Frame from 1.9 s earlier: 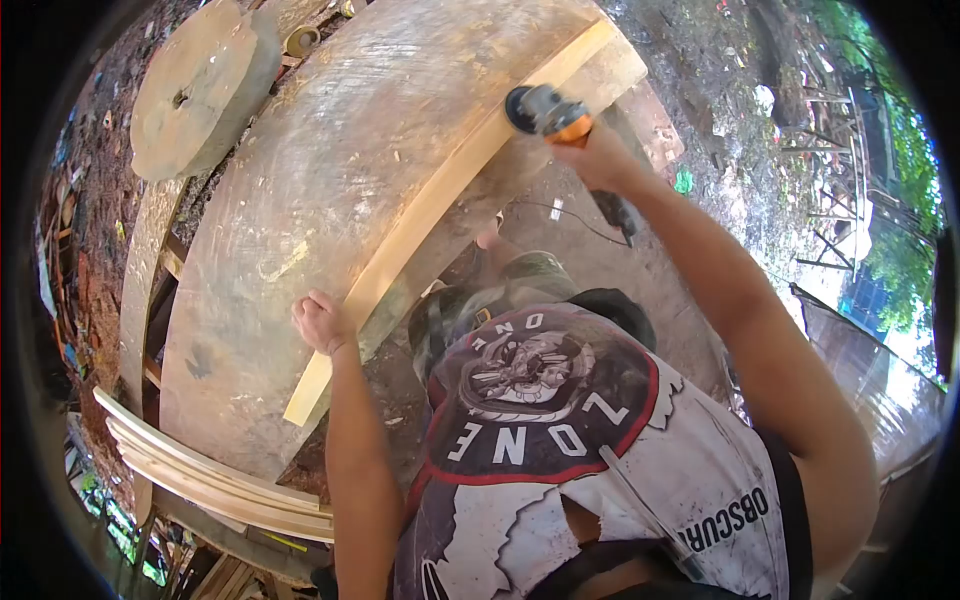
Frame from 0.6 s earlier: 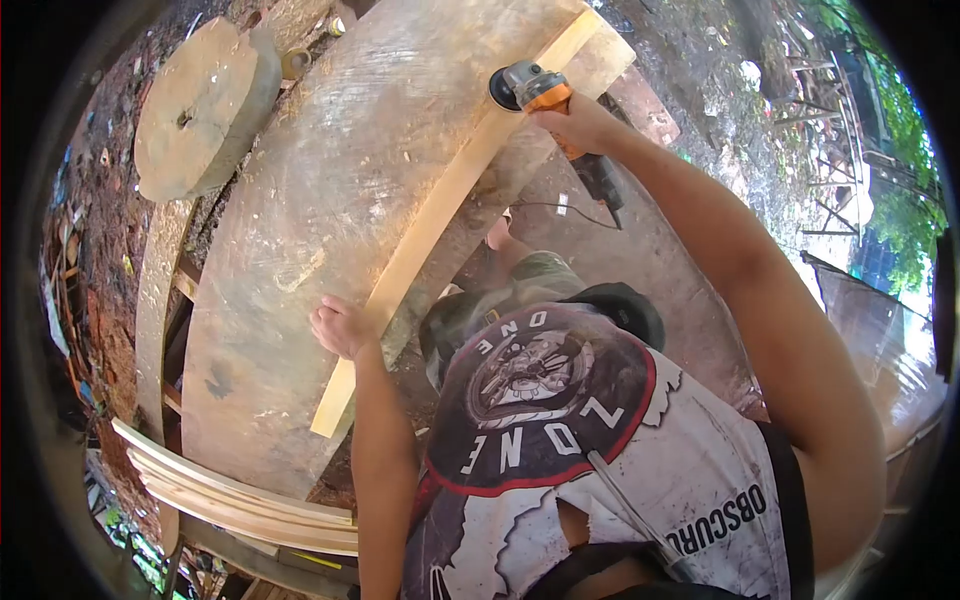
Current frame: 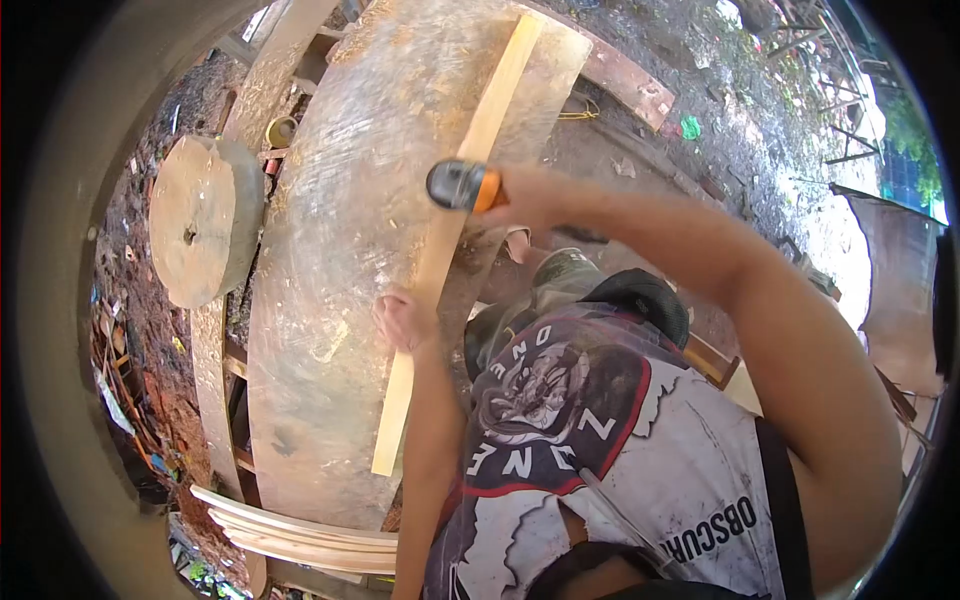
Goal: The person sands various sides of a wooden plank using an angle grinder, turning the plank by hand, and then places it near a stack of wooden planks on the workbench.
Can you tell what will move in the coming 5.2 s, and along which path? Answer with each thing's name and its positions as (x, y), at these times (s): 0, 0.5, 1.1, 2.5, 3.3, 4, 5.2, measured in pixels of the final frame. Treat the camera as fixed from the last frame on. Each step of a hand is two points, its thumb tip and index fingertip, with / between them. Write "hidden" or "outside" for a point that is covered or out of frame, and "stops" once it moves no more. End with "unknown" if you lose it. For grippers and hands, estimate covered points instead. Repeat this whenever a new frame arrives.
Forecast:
orange and grey angle grinder: (483, 189) (541, 48) (532, 103) (575, 34) (520, 131) (436, 305) (562, 16)
long pale wooden plank: (442, 240) (453, 217) (444, 234) (461, 185) (449, 218) (437, 249) (465, 188)
left hand: (394, 287)/(397, 297) (394, 291)/(398, 305) (395, 287)/(400, 300) (398, 235)/(402, 252) (391, 247)/(405, 261) (315, 380)/(329, 367) (385, 264)/(387, 279)
right hand: (491, 221)/(489, 192) (532, 69)/(536, 66) (523, 125)/(522, 116) (575, 56)/(581, 56) (530, 159)/(533, 132) (461, 328)/(454, 293) (553, 32)/(560, 32)

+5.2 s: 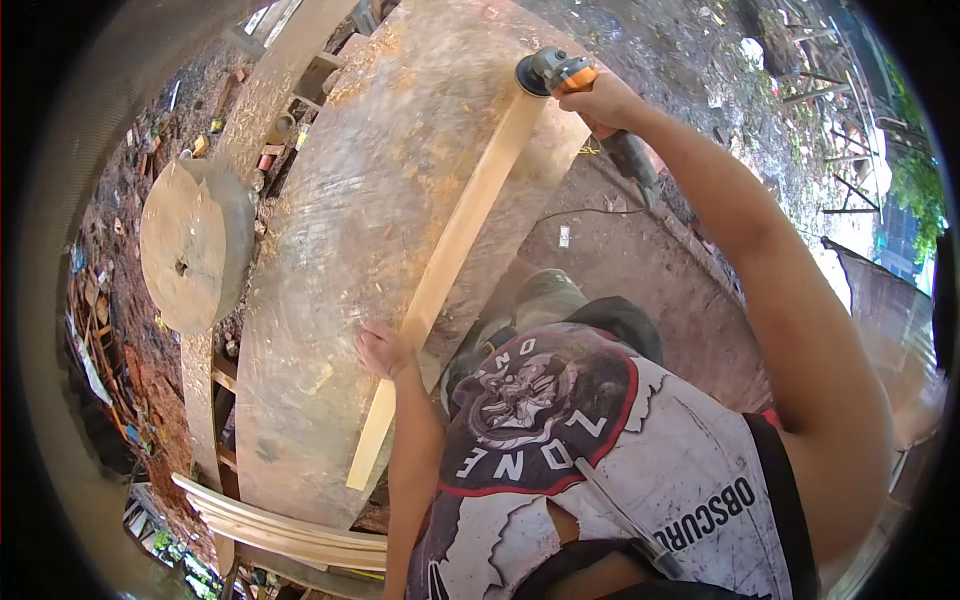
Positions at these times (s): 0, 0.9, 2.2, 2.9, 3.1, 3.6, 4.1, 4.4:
orange and grey angle grinder: (578, 82) (553, 122) (354, 497) (434, 307) (473, 253) (570, 102) (656, 136) (665, 167)
long pale wooden plank: (450, 252) (435, 284) (368, 445) (389, 372) (420, 331) (436, 289) (406, 328) (394, 333)
left hand: (368, 320)/(369, 328) (367, 322)/(372, 331) (360, 494)/(372, 476) (400, 369)/(387, 361) (423, 353)/(411, 356) (427, 358)/(414, 365) (393, 347)/(389, 342) (396, 334)/(381, 329)
right hand: (563, 103)/(571, 98) (541, 150)/(544, 137) (366, 506)/(363, 491) (438, 338)/(446, 295) (479, 287)/(485, 258) (555, 127)/(557, 119) (654, 112)/(643, 113) (664, 146)/(655, 141)

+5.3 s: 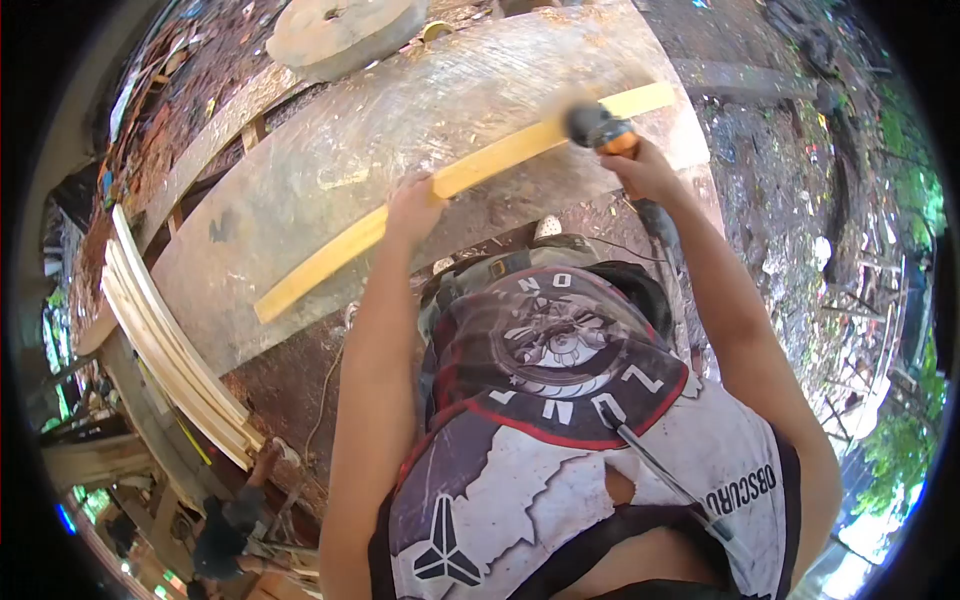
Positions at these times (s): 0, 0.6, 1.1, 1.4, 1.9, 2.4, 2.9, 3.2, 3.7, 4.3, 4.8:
orange and grey angle grinder: (619, 145) (565, 146) (674, 114) (693, 107) (536, 159) (583, 161) (698, 122) (684, 126) (700, 118) (551, 168) (398, 238)
long pale wooden plank: (458, 175) (466, 185) (488, 182) (488, 183) (459, 194) (475, 190) (495, 180) (501, 173) (483, 185) (449, 184) (449, 184)
left hand: (446, 198)/(432, 177) (353, 184)/(347, 197) (348, 190)/(341, 203) (350, 189)/(343, 202) (356, 185)/(349, 198) (354, 188)/(349, 201) (350, 187)/(346, 200) (349, 188)/(346, 201) (352, 190)/(349, 200) (415, 200)/(419, 209) (389, 241)/(414, 250)
right hand: (604, 163)/(608, 156) (551, 162)/(556, 149) (660, 119)/(661, 120) (677, 103)/(678, 108) (525, 178)/(536, 160) (573, 177)/(586, 167) (683, 123)/(684, 126) (669, 128)/(672, 127) (684, 122)/(688, 126) (533, 184)/(540, 180) (389, 259)/(414, 241)

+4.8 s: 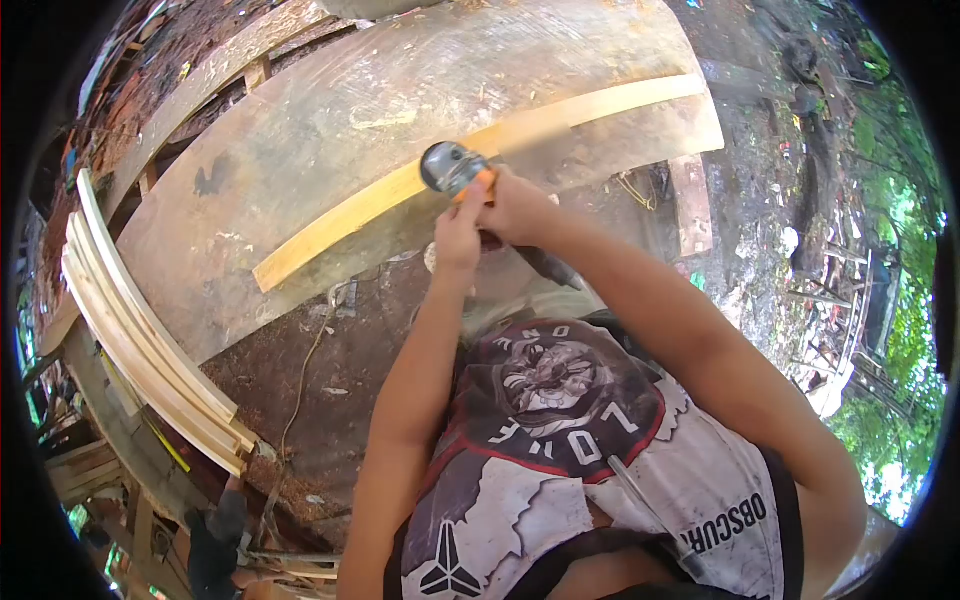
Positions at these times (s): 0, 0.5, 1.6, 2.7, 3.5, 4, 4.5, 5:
orange and grey angle grinder: (475, 183) (485, 173) (725, 107) (338, 247) (350, 234) (290, 285) (301, 273) (274, 288)
long pale wooden plank: (487, 141) (487, 141) (517, 135) (449, 159) stops
left hand: (475, 184)/(492, 199) (481, 179)/(499, 185) (592, 144)/(571, 155) (309, 258)/(347, 250) (326, 247)/(360, 242) (252, 289)/(288, 283) (262, 273)/(300, 267) (242, 291)/(281, 283)
right hand: (468, 205)/(488, 190) (478, 199)/(493, 178) (715, 107)/(713, 108) (332, 274)/(350, 234) (355, 265)/(364, 236) (288, 305)/(301, 284) (297, 294)/(311, 275) (271, 313)/(293, 290)

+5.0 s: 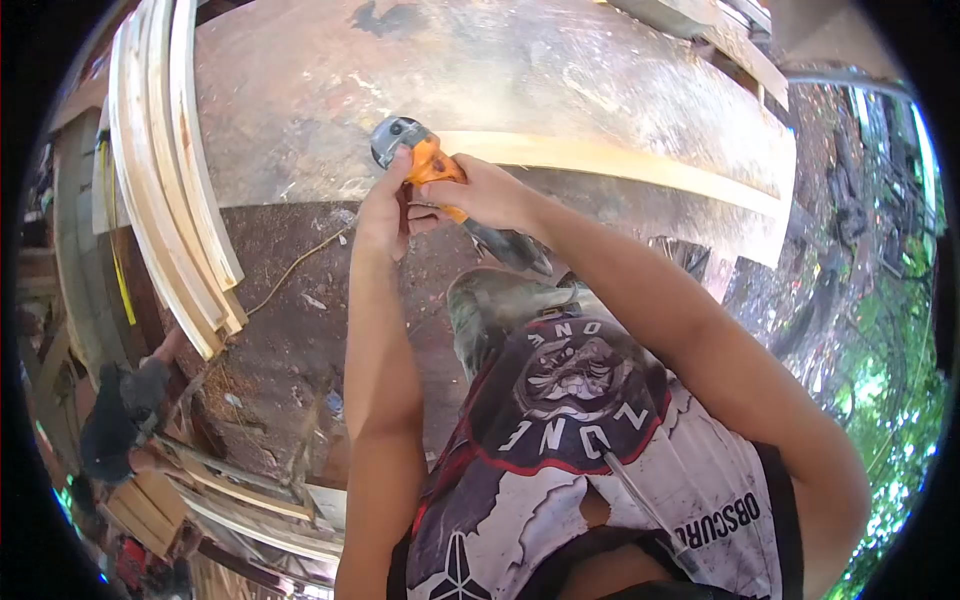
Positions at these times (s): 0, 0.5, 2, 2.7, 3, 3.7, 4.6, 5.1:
orange and grey angle grinder: (434, 168) (539, 175) (636, 196) (442, 178) (426, 167) (427, 163) (664, 184) (737, 208)
left hand: (402, 147)/(435, 167) (522, 145)/(538, 176) (636, 189)/(630, 220) (413, 160)/(449, 176) (395, 145)/(432, 163) (402, 146)/(434, 165) (667, 171)/(660, 195) (743, 201)/(731, 220)
right hand: (426, 192)/(442, 183) (535, 193)/(530, 183) (632, 212)/(621, 202) (427, 190)/(431, 189) (415, 185)/(430, 182) (418, 185)/(429, 184) (657, 198)/(646, 199) (734, 221)/(721, 218)

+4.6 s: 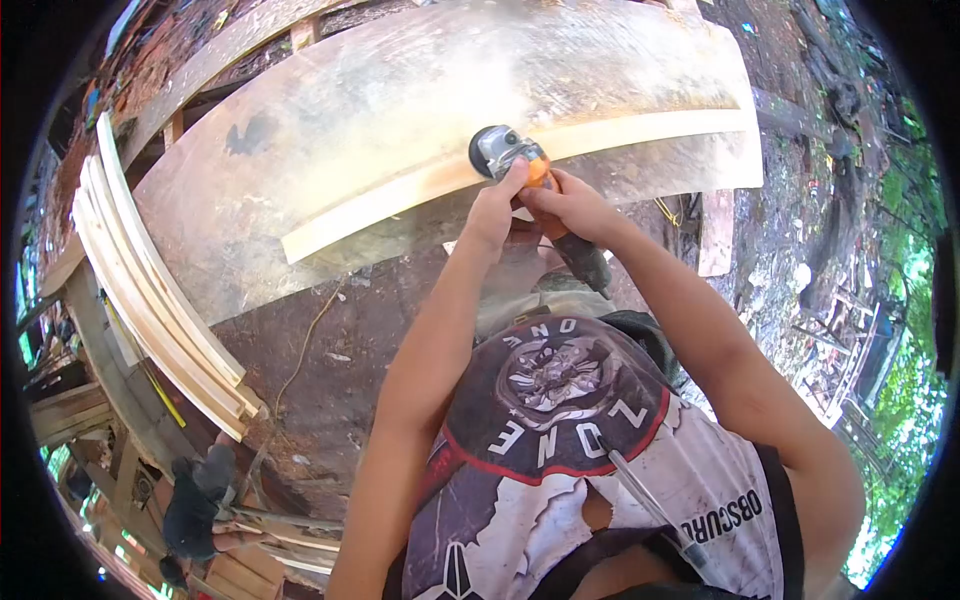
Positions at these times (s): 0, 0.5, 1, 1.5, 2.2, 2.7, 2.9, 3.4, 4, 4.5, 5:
orange and grey angle grinder: (533, 169) (659, 146) (549, 195) (332, 260) (539, 190) (691, 158) (727, 152) (784, 177) (765, 223) (705, 183) (586, 217)
long pale wooden plank: (533, 142) (533, 142) (533, 142) (533, 142) (533, 142) (527, 141) (517, 140) (522, 137) (522, 157) (518, 172) (523, 162)
left hand: (518, 158)/(540, 180) (661, 136)/(662, 162) (541, 184)/(556, 212) (306, 262)/(346, 256) (535, 188)/(551, 214) (591, 146)/(570, 139) (579, 159)/(554, 150) (577, 161)/(563, 153) (525, 198)/(512, 187) (406, 256)/(398, 253) (286, 268)/(306, 278)
right hand: (523, 192)/(524, 192) (657, 166)/(646, 166) (543, 211)/(541, 206) (325, 286)/(336, 273) (525, 220)/(549, 198) (677, 172)/(675, 165) (715, 158)/(712, 151) (786, 160)/(782, 165) (778, 215)/(769, 205) (685, 198)/(683, 181) (569, 242)/(572, 213)

